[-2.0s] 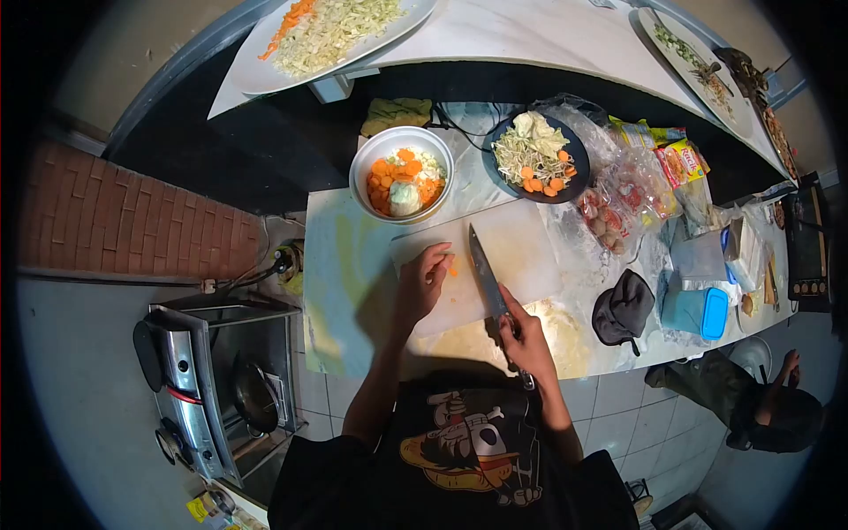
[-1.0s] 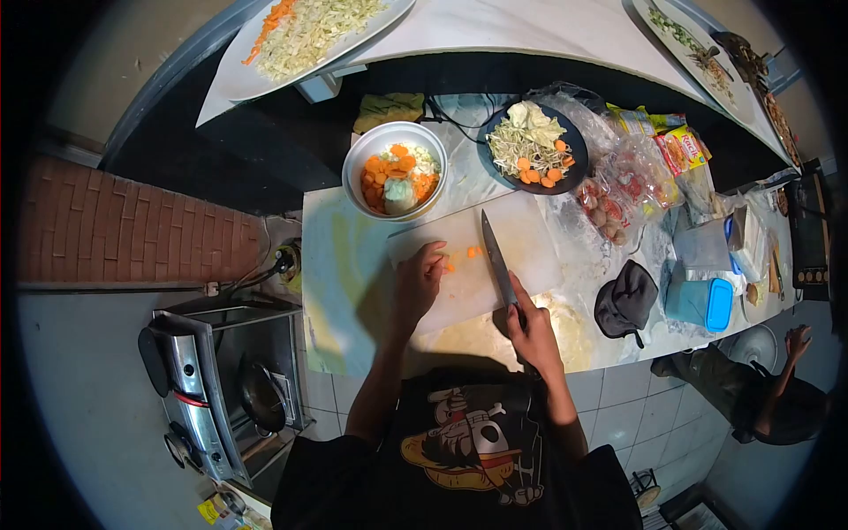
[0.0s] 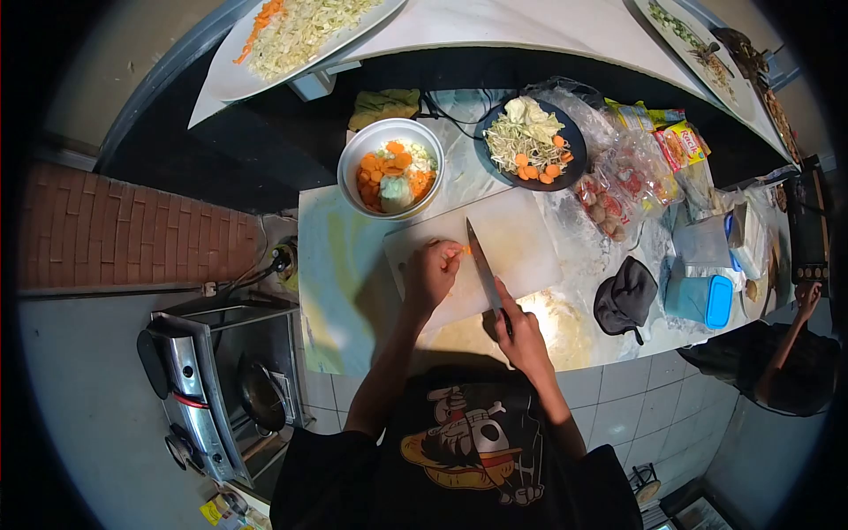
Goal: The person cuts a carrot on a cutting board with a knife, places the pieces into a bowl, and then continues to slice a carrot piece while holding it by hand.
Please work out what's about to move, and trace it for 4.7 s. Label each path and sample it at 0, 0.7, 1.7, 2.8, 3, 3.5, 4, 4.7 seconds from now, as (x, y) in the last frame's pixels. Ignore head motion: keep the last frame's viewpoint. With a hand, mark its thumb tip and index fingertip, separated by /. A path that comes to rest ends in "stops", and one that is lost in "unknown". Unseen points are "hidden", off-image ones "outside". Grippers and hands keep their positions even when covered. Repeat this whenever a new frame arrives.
left hand: (460, 251)/(458, 244) (458, 250)/(455, 247) (459, 248)/(454, 245) (459, 251)/(455, 248) (459, 251)/(456, 249) (459, 251)/(455, 248) (460, 252)/(456, 251) (437, 242)/(438, 231)
right hand: (501, 313)/(500, 274) (494, 315)/(492, 275) (497, 315)/(496, 274) (494, 316)/(492, 273) (493, 316)/(492, 273) (488, 318)/(488, 273) (483, 323)/(487, 278) (490, 313)/(485, 276)

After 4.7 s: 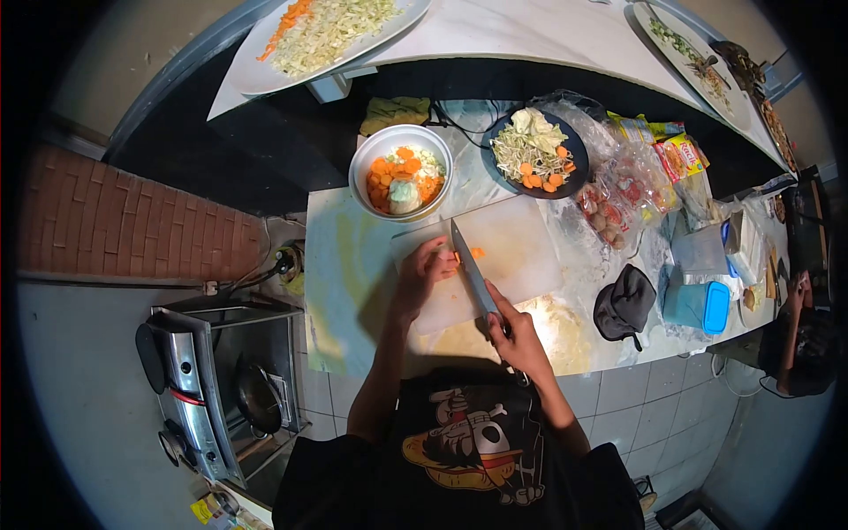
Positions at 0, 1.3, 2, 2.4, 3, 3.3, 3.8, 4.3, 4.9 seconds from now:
kitchen knife: (480, 288) (496, 290) (498, 292) (497, 291) (498, 293) (496, 293) (501, 292) (499, 293) (492, 291)
left hand: (443, 244)/(444, 235) (448, 259)/(440, 261) (447, 258)/(443, 258) (448, 254)/(449, 252) (448, 249)/(445, 249) (449, 246)/(444, 249) (452, 245)/(447, 247) (471, 253)/(469, 247) (471, 252)/(469, 249)
right hand: (493, 314)/(489, 279) (507, 314)/(508, 279) (507, 317)/(509, 283) (507, 317)/(507, 281) (506, 317)/(508, 283) (506, 317)/(508, 282) (509, 316)/(512, 281) (509, 318)/(511, 284) (500, 326)/(503, 283)

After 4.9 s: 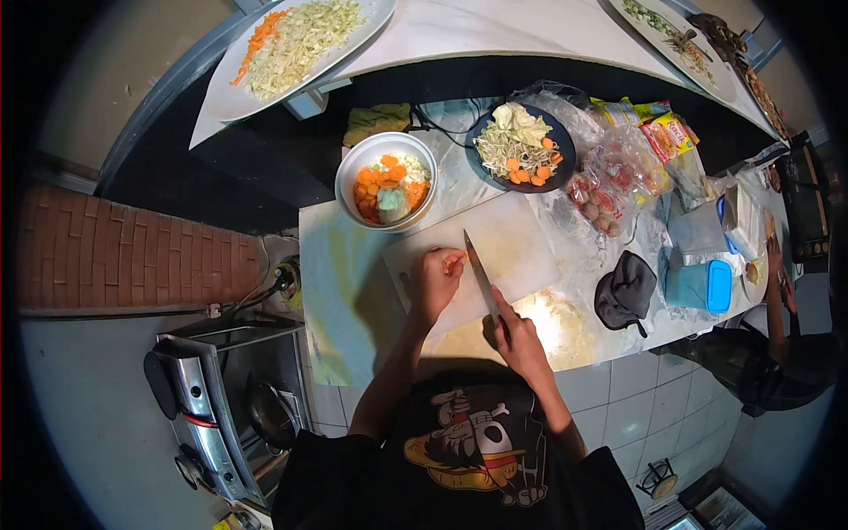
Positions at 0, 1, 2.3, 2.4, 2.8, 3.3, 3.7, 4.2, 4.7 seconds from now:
kitchen knife: (488, 291) (480, 288) (472, 279) (471, 279) (477, 279) (489, 283) (481, 296) (475, 297) (494, 283)
left hand: (464, 254)/(461, 251) (458, 257)/(455, 254) (457, 259)/(455, 256) (458, 258)/(456, 256) (455, 258)/(451, 255) (455, 256)/(452, 249) (443, 262)/(443, 253) (433, 254)/(438, 243) (445, 263)/(441, 248)
right hand: (499, 325)/(499, 283) (495, 324)/(490, 283) (482, 322)/(483, 276) (481, 324)/(482, 275) (485, 317)/(488, 274) (501, 308)/(498, 273) (494, 320)/(484, 283) (489, 318)/(479, 283) (506, 314)/(505, 275)

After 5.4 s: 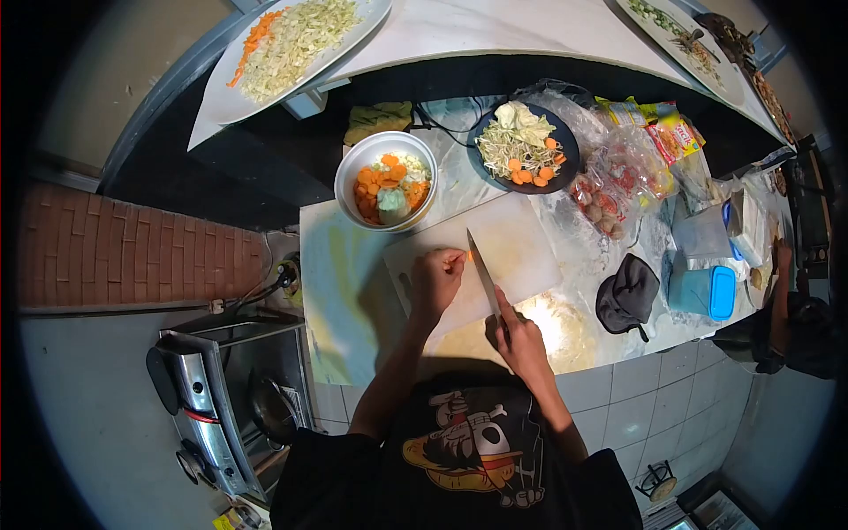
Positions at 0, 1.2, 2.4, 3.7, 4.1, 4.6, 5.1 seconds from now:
left hand: (463, 253)/(461, 249) (464, 257)/(463, 252) (452, 255)/(449, 240) (441, 267)/(439, 259) (432, 258)/(436, 248) (438, 264)/(435, 252) (469, 253)/(465, 248)
right hand: (500, 328)/(501, 283) (497, 321)/(494, 277) (500, 315)/(500, 278) (495, 322)/(488, 286) (491, 322)/(483, 284) (512, 313)/(509, 275) (514, 316)/(505, 278)

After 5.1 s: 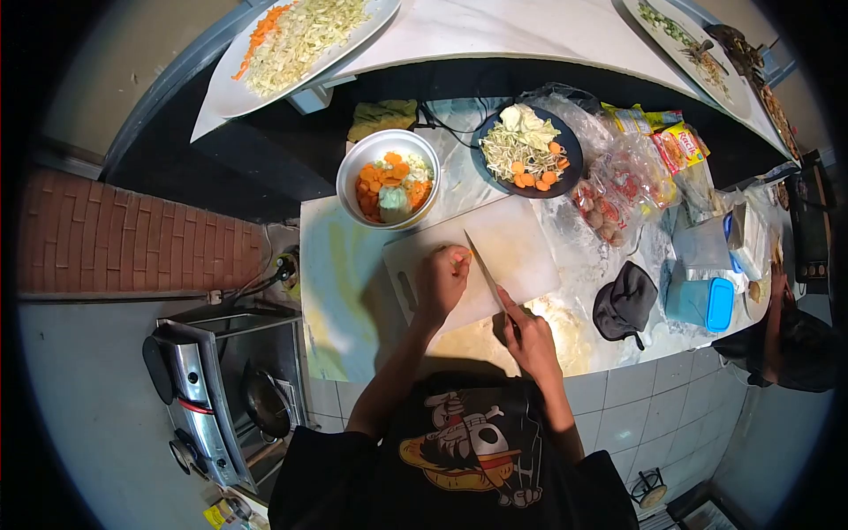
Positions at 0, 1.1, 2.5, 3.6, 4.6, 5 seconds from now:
kitchen knife: (494, 289) (495, 291) (488, 287) (492, 287) (478, 302) (503, 285)
left hand: (469, 255)/(465, 249) (468, 253)/(464, 250) (467, 256)/(465, 252) (459, 259)/(456, 257) (442, 266)/(443, 253) (441, 266)/(439, 256)
right hand: (511, 319)/(503, 281) (510, 321)/(505, 282) (501, 320)/(497, 281) (505, 318)/(504, 282) (493, 331)/(483, 291) (515, 313)/(515, 277)

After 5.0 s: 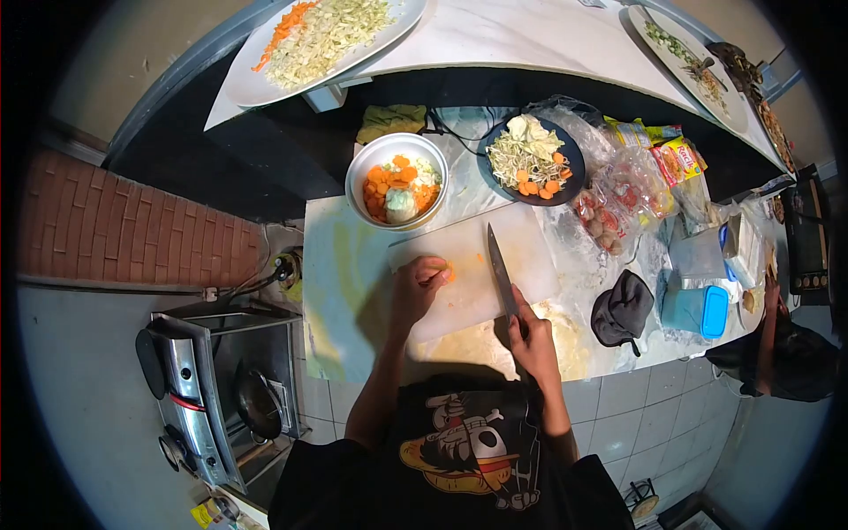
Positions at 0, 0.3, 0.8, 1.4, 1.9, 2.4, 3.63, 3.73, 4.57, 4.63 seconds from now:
left hand: (445, 268)/(443, 258) (446, 262)/(443, 262) (445, 258)/(442, 259) (438, 266)/(443, 254) (440, 264)/(441, 256) (473, 259)/(471, 257) (476, 256)/(473, 256) (476, 257)/(473, 256) (467, 256)/(465, 252) (464, 256)/(463, 251)

